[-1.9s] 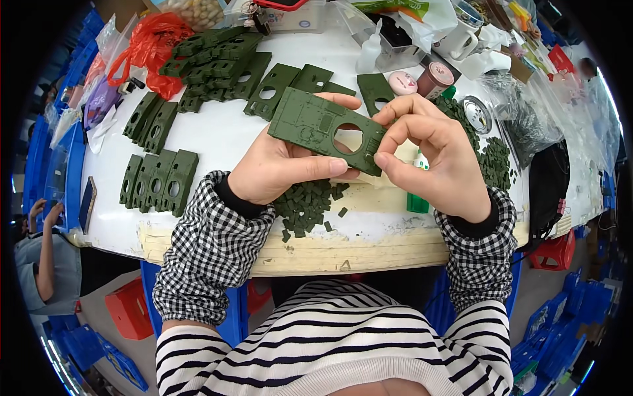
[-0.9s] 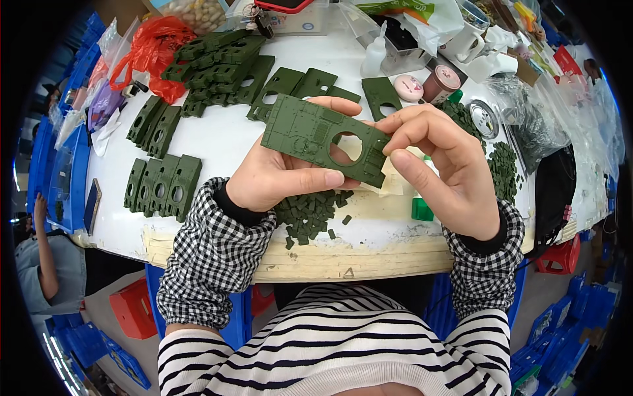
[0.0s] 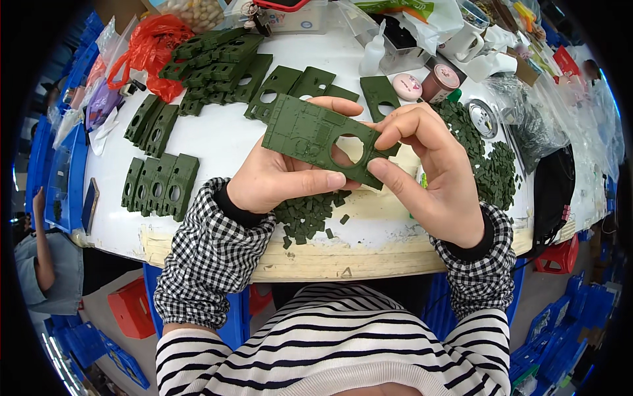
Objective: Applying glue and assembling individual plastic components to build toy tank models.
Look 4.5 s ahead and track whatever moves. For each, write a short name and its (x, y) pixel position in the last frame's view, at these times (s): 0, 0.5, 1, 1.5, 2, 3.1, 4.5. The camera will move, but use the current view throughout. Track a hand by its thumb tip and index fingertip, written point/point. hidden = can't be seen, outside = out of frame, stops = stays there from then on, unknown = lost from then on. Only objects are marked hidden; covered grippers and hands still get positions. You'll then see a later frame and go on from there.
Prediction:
green plastic tank hull: (325, 140) (336, 138) (196, 190) (225, 170) (223, 160) (222, 165) (222, 165)
green plastic tank hull: (180, 186) (180, 186) (180, 186) (180, 186) hidden (176, 185) (316, 96)
left hand: (343, 178)/(352, 104) (333, 161)/(353, 105) (187, 185)/(200, 157) (216, 167)/(216, 146) (212, 159)/(206, 141) (185, 188)/(171, 180) (303, 124)/(291, 66)
right hand: (379, 163)/(387, 145) (413, 120)/(407, 121) (409, 123)/(410, 126) unknown

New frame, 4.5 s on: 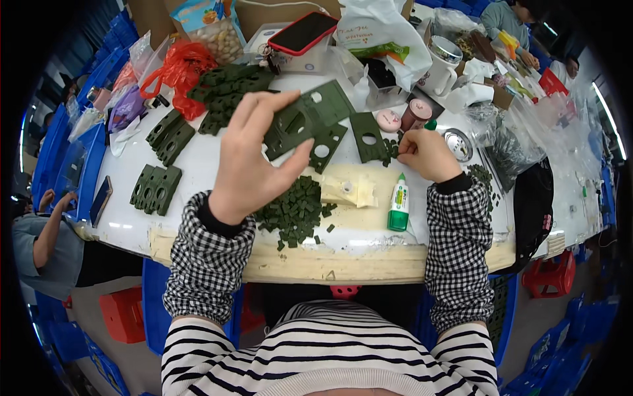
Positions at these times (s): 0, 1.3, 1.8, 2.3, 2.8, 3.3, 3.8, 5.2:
green plastic tank hull: (309, 119) (325, 144) (336, 158) (339, 165) (339, 166) (342, 166) (345, 165) (313, 136)
left hand: (300, 142)/(294, 99) (319, 173)/(324, 127) (330, 187)/(339, 141) (330, 190)/(345, 148) (330, 193)/(345, 150) (331, 193)/(344, 152) (331, 192)/(345, 152) (315, 159)/(304, 114)
right hand: (404, 158)/(406, 152) (378, 155)/(375, 141) (374, 156)/(376, 150) (367, 162)/(371, 157) (367, 161)/(371, 157) (367, 161)/(373, 159) (366, 161)/(374, 157) (326, 236)/(327, 231)

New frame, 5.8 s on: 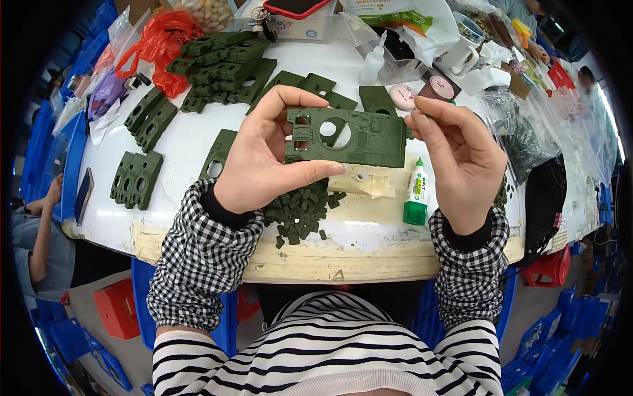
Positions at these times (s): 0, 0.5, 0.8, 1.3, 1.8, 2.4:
green plastic tank hull: (346, 138) (339, 129) (363, 187) (366, 194) stops
left hand: (337, 170)/(323, 100) (320, 131)/(319, 83) (356, 193)/(362, 130) (363, 215)/(376, 136) (360, 217)/(374, 142) (360, 216)/(375, 145)
right hand: (420, 122)/(421, 102) (408, 132)/(404, 115) (396, 149)/(395, 136) (367, 185)/(375, 178) stops

